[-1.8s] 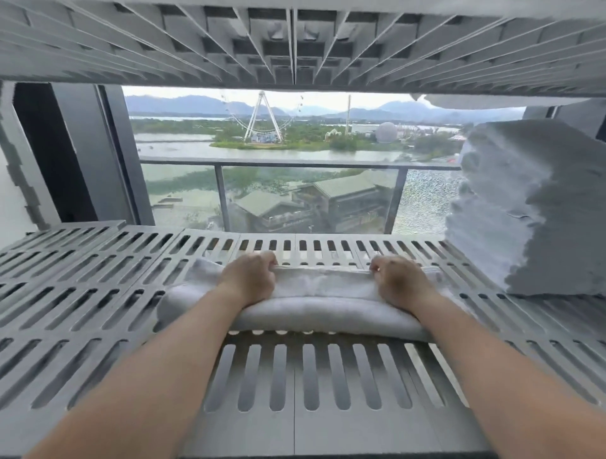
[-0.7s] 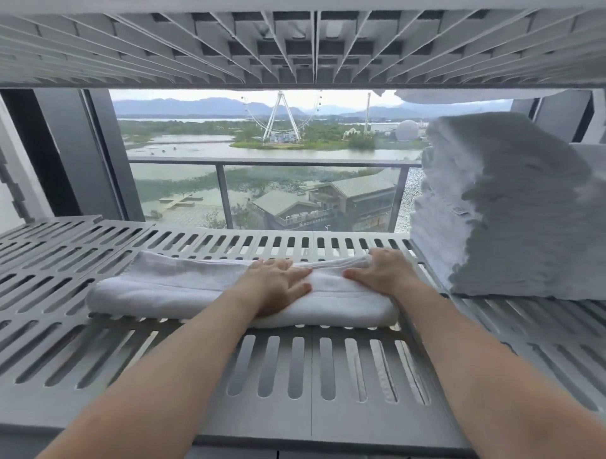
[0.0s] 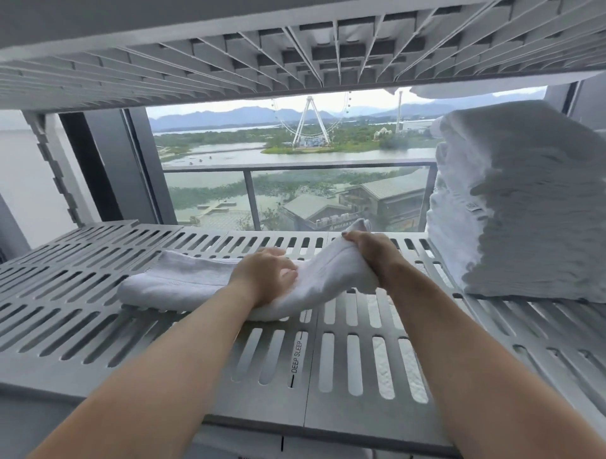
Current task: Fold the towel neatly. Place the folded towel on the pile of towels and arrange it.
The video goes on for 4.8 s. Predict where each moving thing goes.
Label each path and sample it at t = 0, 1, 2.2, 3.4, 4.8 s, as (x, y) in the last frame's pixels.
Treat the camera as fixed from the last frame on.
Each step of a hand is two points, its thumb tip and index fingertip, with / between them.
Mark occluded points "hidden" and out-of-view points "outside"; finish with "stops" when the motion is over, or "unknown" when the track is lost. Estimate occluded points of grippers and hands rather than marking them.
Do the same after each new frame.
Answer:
white towel: (248, 284) (181, 286) (198, 277) (192, 281) outside
left hand: (296, 272)/(295, 270) (149, 236)/(175, 256) (188, 255)/(193, 255) (180, 284)/(188, 266) outside
right hand: (341, 235)/(344, 248) (165, 245)/(171, 250) (107, 295)/(114, 303) (202, 292)/(222, 285) outside

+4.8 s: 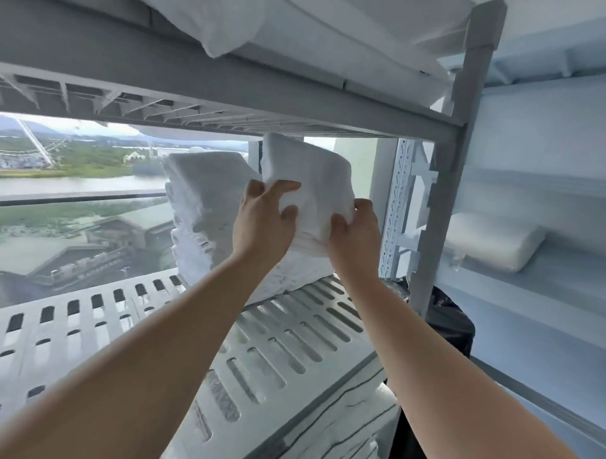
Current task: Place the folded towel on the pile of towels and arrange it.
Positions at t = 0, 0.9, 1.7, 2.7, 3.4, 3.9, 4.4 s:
white towel: (308, 191) (309, 168) (302, 174) (298, 184) (294, 182) (296, 182) (295, 188)
left hand: (289, 204)/(295, 178) (305, 171)/(301, 157) (301, 156)/(277, 152) (318, 175)/(292, 170) (307, 171)/(275, 181) (300, 162)/(268, 162) (299, 175)/(279, 178)
right hand: (343, 218)/(348, 209) (333, 173)/(331, 166) (330, 180)/(326, 177) (313, 212)/(312, 222) (320, 188)/(308, 194) (339, 185)/(342, 175) (291, 226)/(305, 198)

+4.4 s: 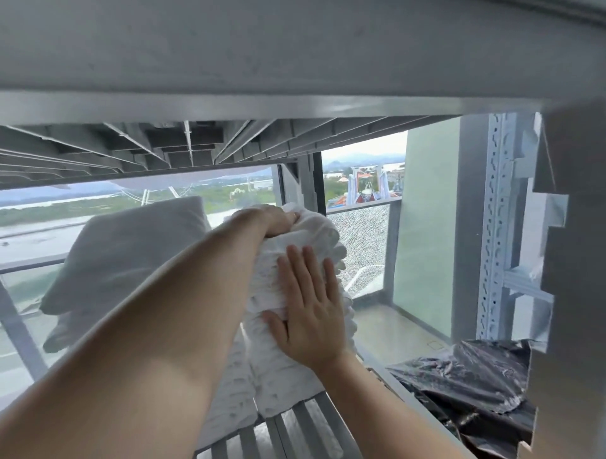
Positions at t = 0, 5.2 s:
white towel: (301, 230) (282, 227)
left hand: (300, 212)/(281, 218) (186, 256)/(178, 250)
right hand: (268, 304)/(288, 255) (129, 238)/(153, 230)

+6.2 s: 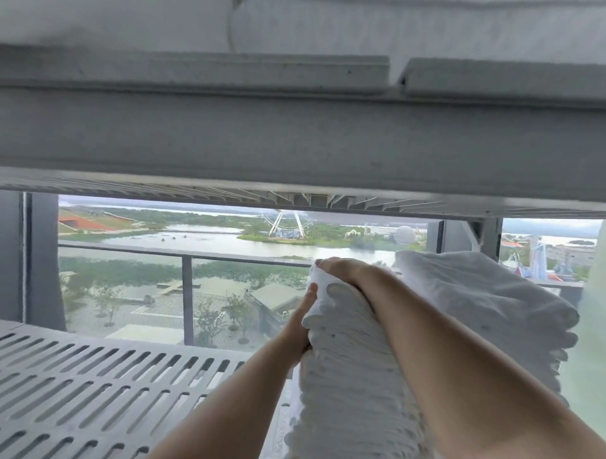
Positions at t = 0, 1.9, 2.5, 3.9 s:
white towel: (483, 287) (483, 287) (483, 287) (465, 286)
left hand: (321, 284)/(336, 306) (312, 327)/(321, 346) (295, 325)/(324, 335) (461, 281)/(408, 277)
right hand: (314, 262)/(321, 270) (521, 370)/(500, 364) (335, 342)/(355, 294) (516, 314)/(508, 313)

